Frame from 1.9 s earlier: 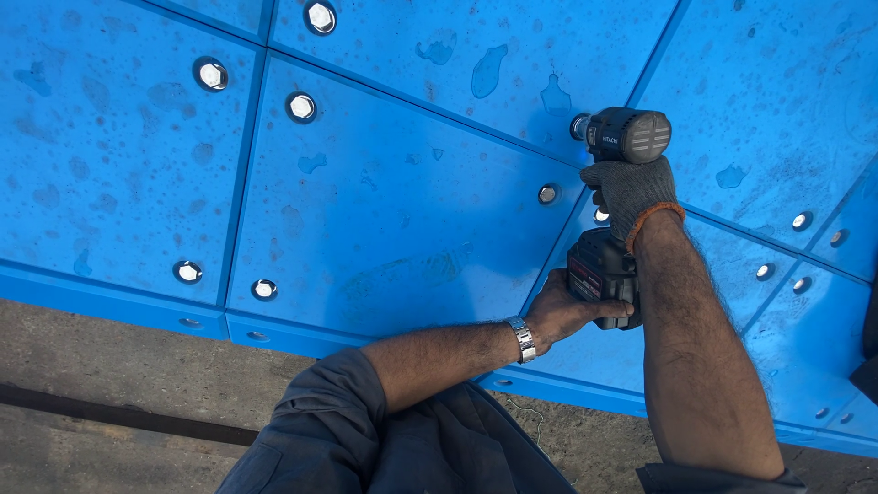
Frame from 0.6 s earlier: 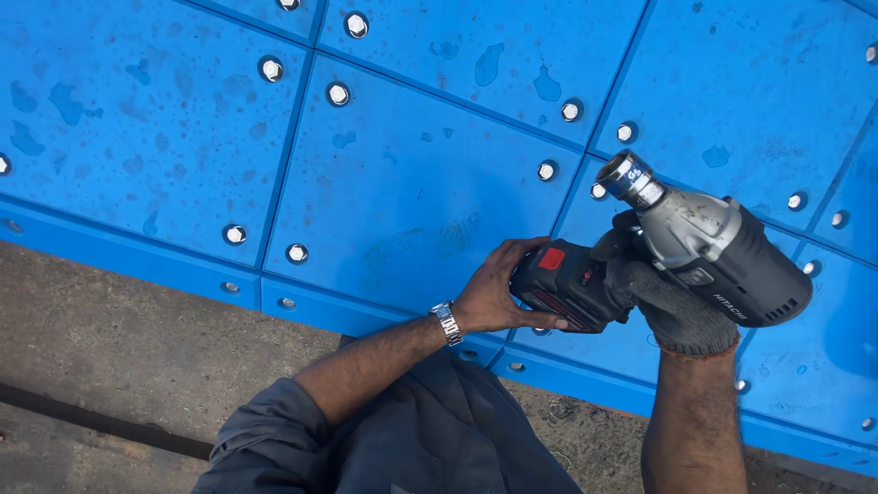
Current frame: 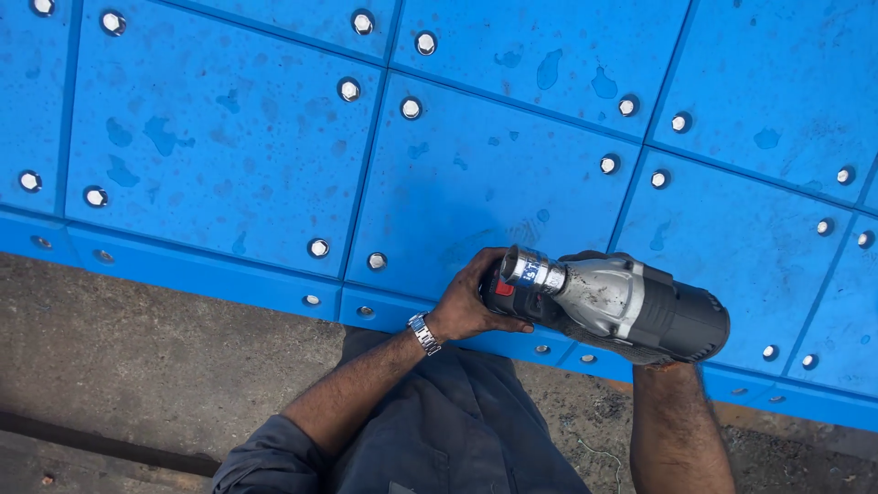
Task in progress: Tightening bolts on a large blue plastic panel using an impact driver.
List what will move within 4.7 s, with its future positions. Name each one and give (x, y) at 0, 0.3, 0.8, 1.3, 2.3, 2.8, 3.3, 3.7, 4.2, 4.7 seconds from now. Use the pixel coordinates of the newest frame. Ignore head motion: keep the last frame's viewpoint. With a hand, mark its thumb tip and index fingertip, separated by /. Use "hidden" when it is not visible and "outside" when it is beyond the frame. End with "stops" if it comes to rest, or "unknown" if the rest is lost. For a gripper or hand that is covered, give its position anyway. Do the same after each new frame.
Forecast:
black cordless impact driver: (617, 302) (559, 325) (493, 367) (433, 374) (609, 174) (618, 162) (622, 149) (616, 156) stops
left hand: (529, 331)/(519, 253) (466, 313)/(464, 238) (438, 289)/(435, 207) (397, 278)/(388, 193) (453, 169)/(440, 140) (456, 172)/(449, 144) stops
right hand: (612, 323)/(593, 265) (507, 349)/(516, 289) (459, 351)/(460, 296) (447, 369)/(457, 339) (578, 160)/(586, 169) (586, 156)/(594, 162) (587, 152)/(601, 141) (582, 153)/(594, 154) stops

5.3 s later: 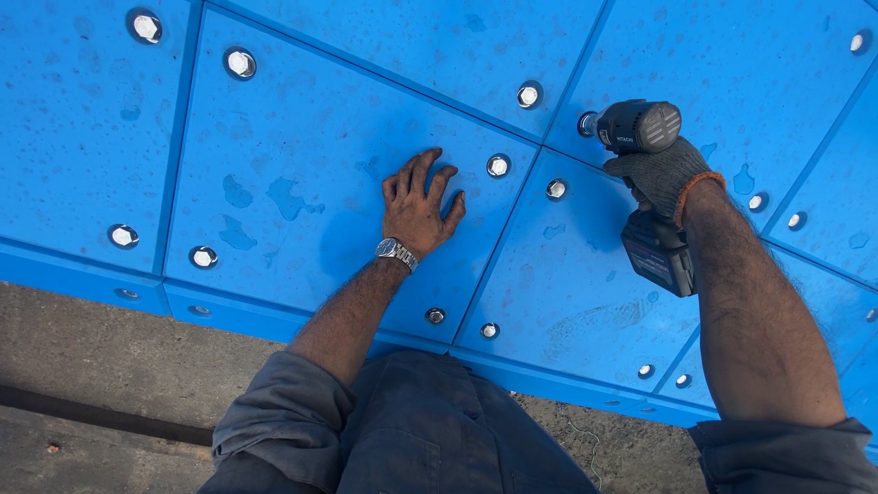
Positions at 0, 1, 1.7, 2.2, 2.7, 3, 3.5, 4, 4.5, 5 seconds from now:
black cordless impact driver: (646, 176) (629, 230) (623, 203) (607, 218) (609, 217) (609, 214) (608, 213) (610, 211) (610, 212) (571, 328)
left hand: (460, 196)/(451, 168) (457, 195)/(448, 169) (455, 191)/(446, 165) (457, 191)/(447, 165) (456, 189)/(447, 162) (455, 188)/(446, 161) (455, 188)/(446, 160) (454, 187)/(445, 160) (452, 186)/(442, 159) (444, 187)/(432, 160)
right hand: (608, 172)/(619, 174) (588, 227)/(599, 232) (601, 219)/(611, 206) (580, 228)/(596, 211) (581, 225)/(601, 210) (580, 225)/(599, 211) (580, 224)/(600, 207) (580, 224)/(598, 208) (578, 223)/(594, 207) (533, 317)/(548, 324)

